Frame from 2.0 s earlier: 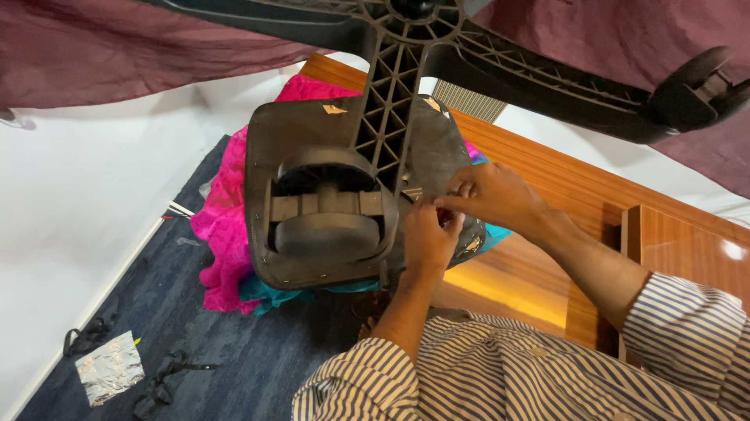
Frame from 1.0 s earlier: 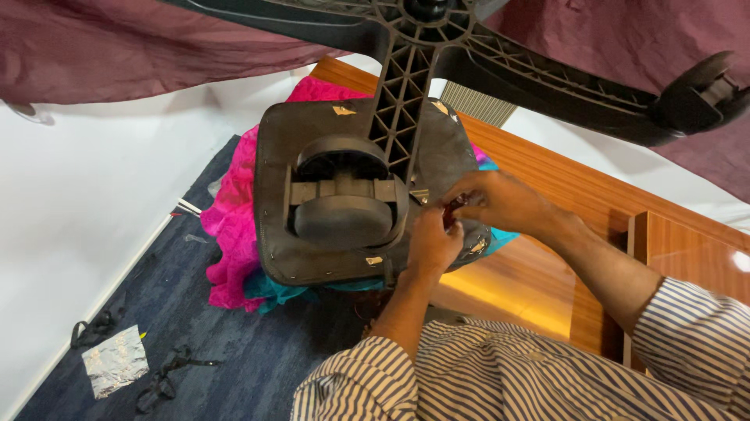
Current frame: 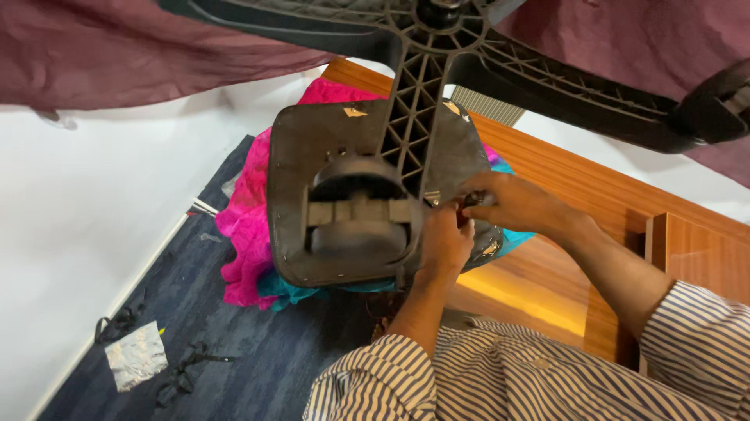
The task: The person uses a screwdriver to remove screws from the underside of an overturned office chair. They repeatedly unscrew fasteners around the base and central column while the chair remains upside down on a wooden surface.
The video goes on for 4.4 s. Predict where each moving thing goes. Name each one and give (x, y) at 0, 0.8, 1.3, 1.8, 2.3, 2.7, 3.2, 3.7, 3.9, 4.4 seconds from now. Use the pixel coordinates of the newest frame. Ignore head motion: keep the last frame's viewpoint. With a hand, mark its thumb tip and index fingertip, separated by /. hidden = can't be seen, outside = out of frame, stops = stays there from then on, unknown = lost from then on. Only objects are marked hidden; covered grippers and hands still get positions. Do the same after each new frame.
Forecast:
right hand: (461, 214)/(456, 193) (463, 212)/(451, 197) (461, 210)/(456, 193) (460, 205)/(466, 197) (459, 201)/(469, 206) (463, 191)/(462, 199) (464, 207)/(483, 201) (465, 213)/(454, 190) (464, 210)/(475, 196) (463, 209)/(480, 198)

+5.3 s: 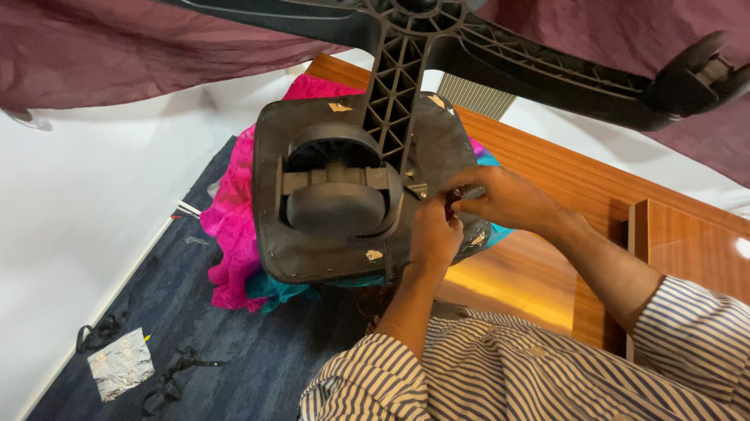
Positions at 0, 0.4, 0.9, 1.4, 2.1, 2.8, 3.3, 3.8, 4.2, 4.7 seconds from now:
right hand: (451, 208)/(440, 186) (454, 206)/(447, 186) (456, 207)/(460, 193) (454, 207)/(448, 182) (455, 207)/(462, 195) (454, 203)/(462, 184) (452, 205)/(447, 188) (453, 208)/(442, 192) stops

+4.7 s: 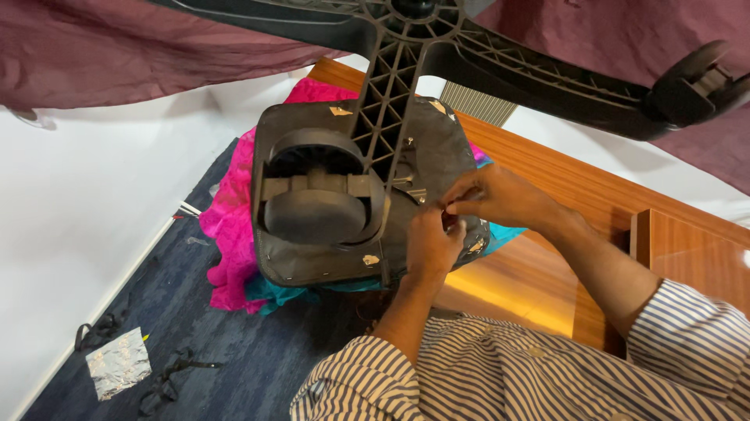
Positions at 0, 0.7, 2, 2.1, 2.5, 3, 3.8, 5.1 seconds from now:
right hand: (448, 211)/(442, 201) (451, 213)/(439, 193) (457, 214)/(445, 196) (455, 214)/(452, 196) (454, 211)/(462, 198) (456, 209)/(465, 195) (455, 209)/(454, 193) (452, 211)/(444, 195)

